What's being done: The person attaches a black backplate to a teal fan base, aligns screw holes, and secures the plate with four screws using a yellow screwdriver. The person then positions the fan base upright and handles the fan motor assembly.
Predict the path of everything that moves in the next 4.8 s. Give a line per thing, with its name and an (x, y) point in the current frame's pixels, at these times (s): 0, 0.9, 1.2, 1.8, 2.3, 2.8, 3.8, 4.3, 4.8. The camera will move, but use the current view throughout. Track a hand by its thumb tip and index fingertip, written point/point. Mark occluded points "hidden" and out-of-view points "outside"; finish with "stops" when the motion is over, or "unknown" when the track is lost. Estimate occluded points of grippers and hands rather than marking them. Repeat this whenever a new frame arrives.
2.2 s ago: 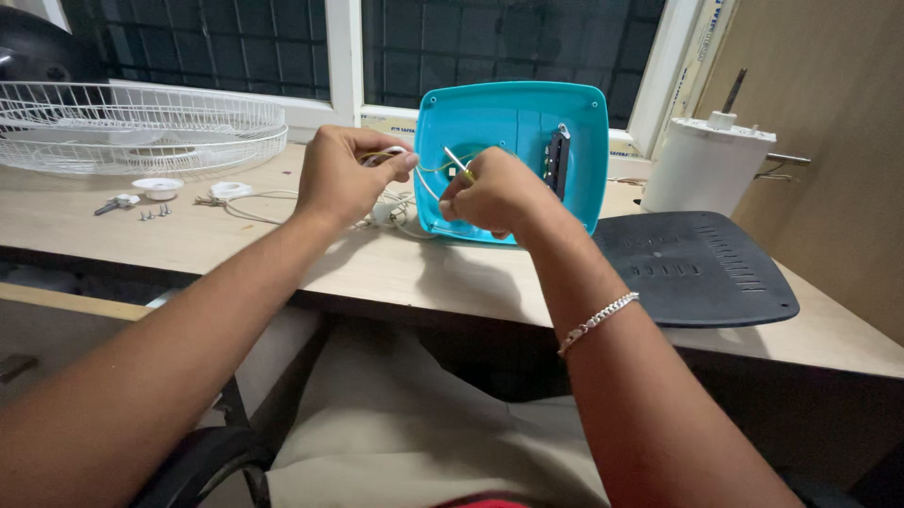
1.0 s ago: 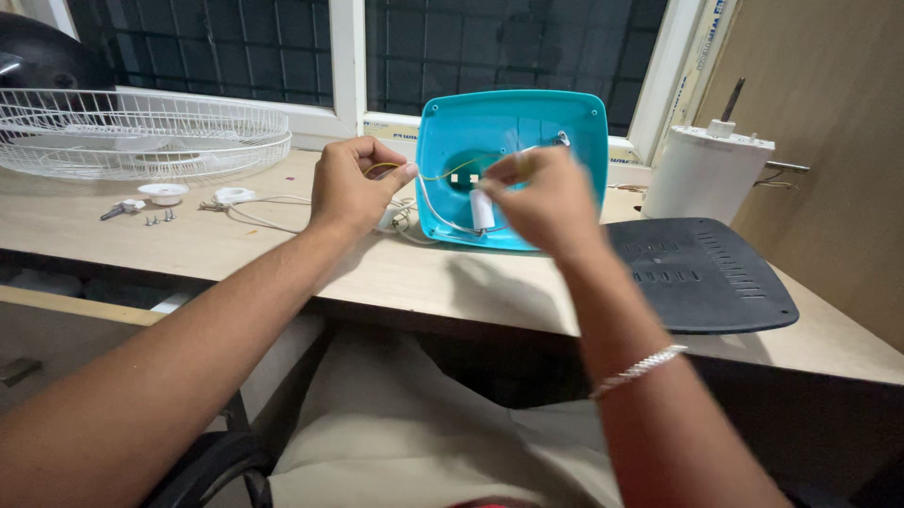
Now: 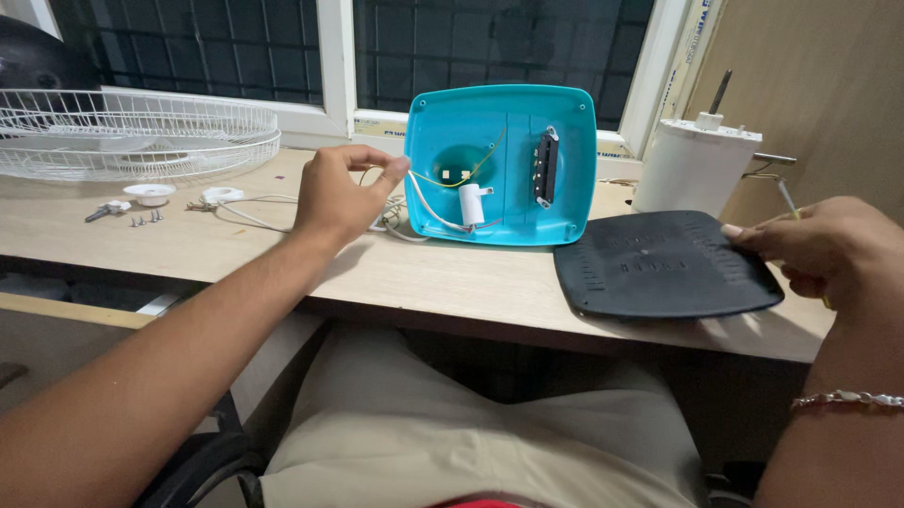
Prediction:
black vented backplate: (664, 264) (729, 202) (673, 194) (649, 198) (563, 109) (512, 114) (506, 170) stops
yellow screwdriver: (799, 222) (836, 182) (851, 166) (813, 170) (636, 194) (646, 184) (620, 198) (618, 197) (603, 215)
white power cord with wires: (346, 212) (345, 212) (344, 212) (296, 211) stops
left hand: (407, 168)/(394, 167) (418, 190)/(397, 168) (418, 188)/(396, 166) (412, 162)/(388, 150) (498, 167)/(481, 159) (431, 148)/(402, 109) (430, 192)/(412, 167) (430, 198)/(410, 174) (434, 193)/(413, 174)
right hand: (729, 230)/(754, 266) (830, 148)/(809, 171) (782, 140)/(773, 149) (756, 147)/(745, 158) (616, 156)/(615, 159) (592, 159)/(610, 155) (578, 209)/(601, 203) (571, 203)/(601, 192) (563, 201)/(607, 176)

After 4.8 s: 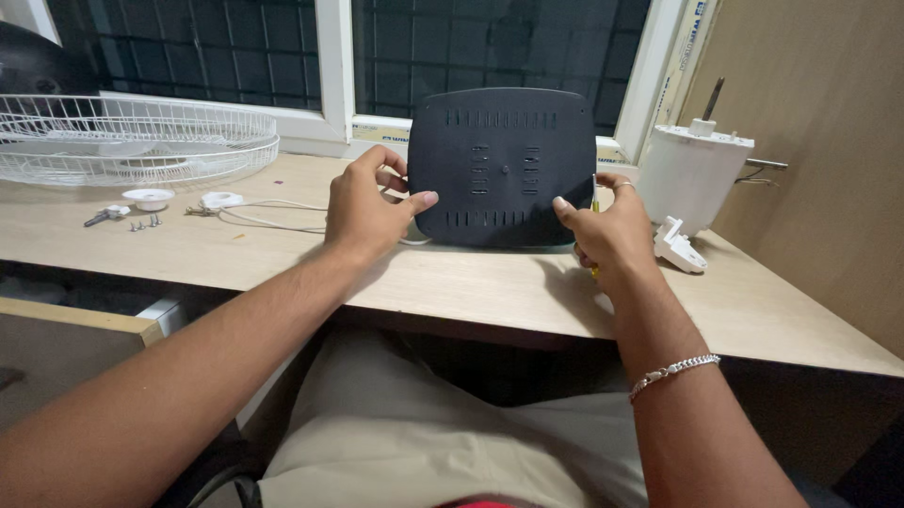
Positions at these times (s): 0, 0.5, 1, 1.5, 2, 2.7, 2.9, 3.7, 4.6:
black vented backplate: (503, 168) (497, 176) (495, 175) (489, 170) (477, 168) (481, 175) stops
yellow screwdriver: (596, 219) (598, 235) (596, 243) (596, 247) (593, 245) (594, 247) (596, 247) (611, 214) (605, 179)
left hand: (431, 197)/(410, 178) (415, 182)/(391, 186) (412, 174)/(387, 165) (405, 170)/(398, 173) (392, 173)/(387, 180) (392, 172)/(390, 185) (395, 167)/(391, 170) (399, 168)/(392, 176) (408, 169)/(419, 173)
right hand: (558, 205)/(600, 181) (564, 196)/(573, 231) (565, 195)/(568, 232) (562, 189)/(571, 222) (552, 184)/(565, 220) (584, 155)/(567, 198) (588, 156)/(574, 215) (599, 120)/(596, 186) (573, 117)/(576, 167)

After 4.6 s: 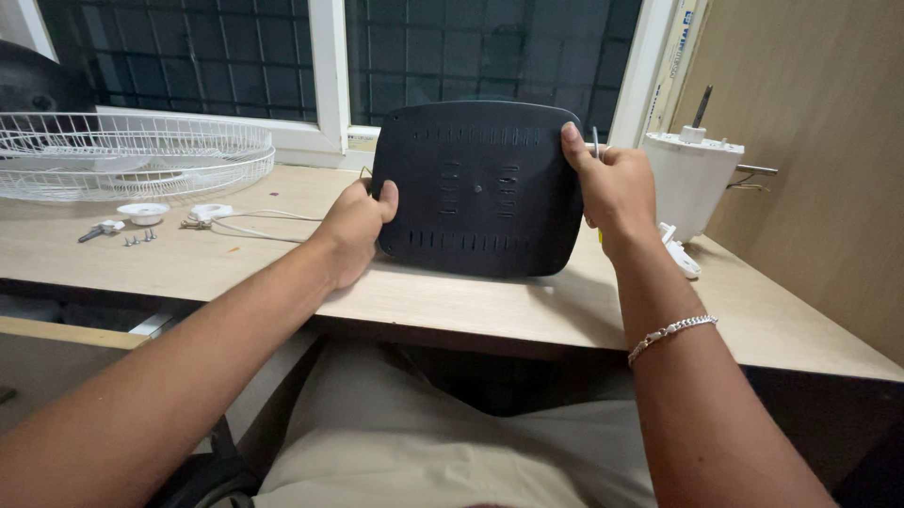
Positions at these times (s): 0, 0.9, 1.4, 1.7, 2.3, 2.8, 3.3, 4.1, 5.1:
yellow screwdriver: (597, 186) (598, 205) (597, 243) (598, 247) (585, 229) (579, 229) (588, 236) (599, 247) (606, 209)
left hand: (401, 180)/(413, 183) (396, 158)/(404, 181) (436, 205)/(394, 186) (437, 206)/(397, 186) (445, 230)/(384, 178) (447, 227)/(400, 181) (437, 197)/(373, 180) (410, 163)/(399, 183) (425, 169)/(406, 178)
right hand: (564, 126)/(568, 175) (548, 162)/(575, 202) (549, 187)/(568, 230) (549, 190)/(568, 236) (527, 253)/(551, 254) (528, 255)/(558, 256) (541, 217)/(572, 233) (573, 159)/(573, 214) (573, 159)/(587, 211)

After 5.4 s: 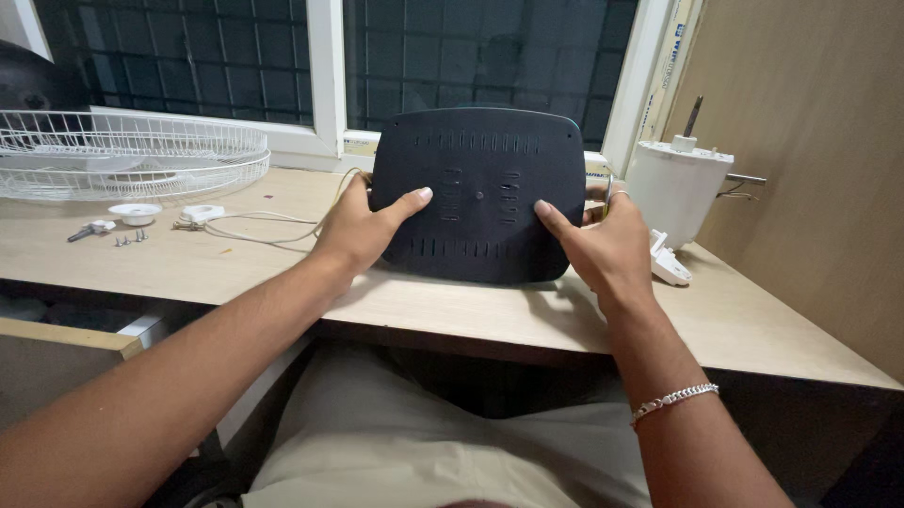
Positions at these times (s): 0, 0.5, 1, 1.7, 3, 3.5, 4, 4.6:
yellow screwdriver: (605, 214) (597, 229) (600, 249) (603, 280) stops
small metal screw: hidden hidden hidden hidden hidden (291, 208) (378, 164) (400, 177)
left hand: (425, 198)/(388, 192) (409, 207)/(361, 184) (423, 224)/(392, 236) (271, 213)/(258, 212) (168, 236)/(165, 231) (288, 209)/(283, 202) (372, 163)/(382, 158) (392, 181)/(388, 164)
right hand: (543, 211)/(580, 204) (584, 252)/(590, 226) (590, 277)/(598, 266) (338, 203)/(341, 194) (240, 270)/(247, 269) (304, 248)/(312, 235) (376, 175)/(373, 161) (409, 182)/(408, 179)

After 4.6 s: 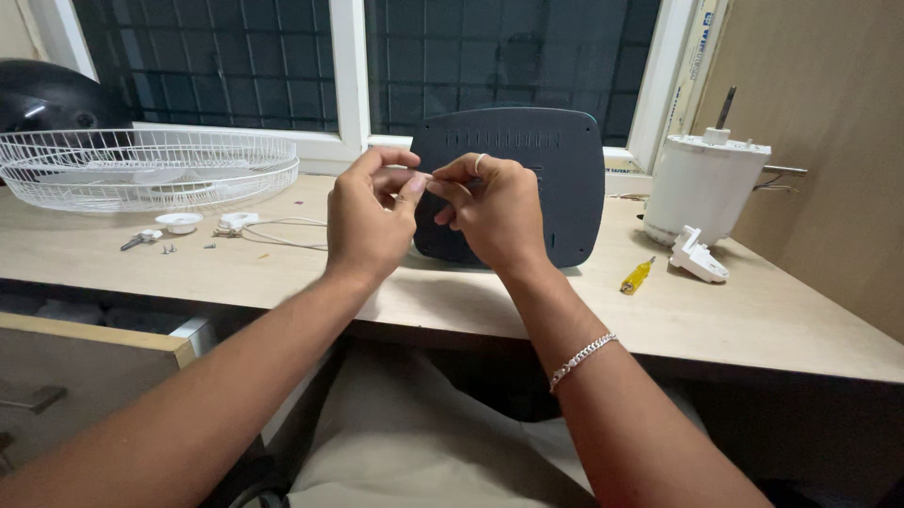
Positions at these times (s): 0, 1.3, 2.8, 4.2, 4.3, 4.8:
yellow screwdriver: (638, 275) (638, 275) (632, 281) (475, 80) (467, 85) (461, 96)
small metal screw: (428, 178) (443, 135) (440, 137) (422, 130) hidden hidden
left hand: (420, 181)/(415, 166) (471, 181)/(436, 127) (454, 159)/(437, 134) (429, 141)/(415, 133) stops
right hand: (437, 183)/(436, 179) (451, 132)/(452, 129) (591, 264)/(632, 271) (467, 75)/(493, 32) (457, 79)/(473, 36) (446, 94)/(460, 54)

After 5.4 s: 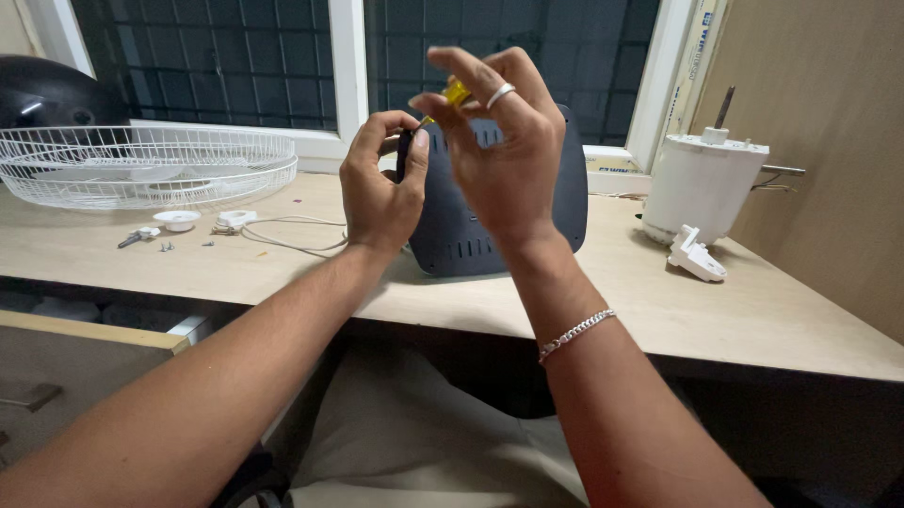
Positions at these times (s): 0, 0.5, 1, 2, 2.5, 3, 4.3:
yellow screwdriver: (446, 102) (445, 96) (443, 89) (476, 90) (477, 102) (465, 98) (469, 99)
left hand: (423, 134)/(418, 129) (423, 136)/(413, 128) (423, 135)/(418, 130) (451, 162)/(431, 125) stops
right hand: (420, 103)/(429, 53) (435, 97)/(445, 31) (434, 85)/(432, 20) (464, 81)/(491, 25) (460, 87)/(478, 44) (454, 84)/(468, 56) (468, 82)/(462, 56)

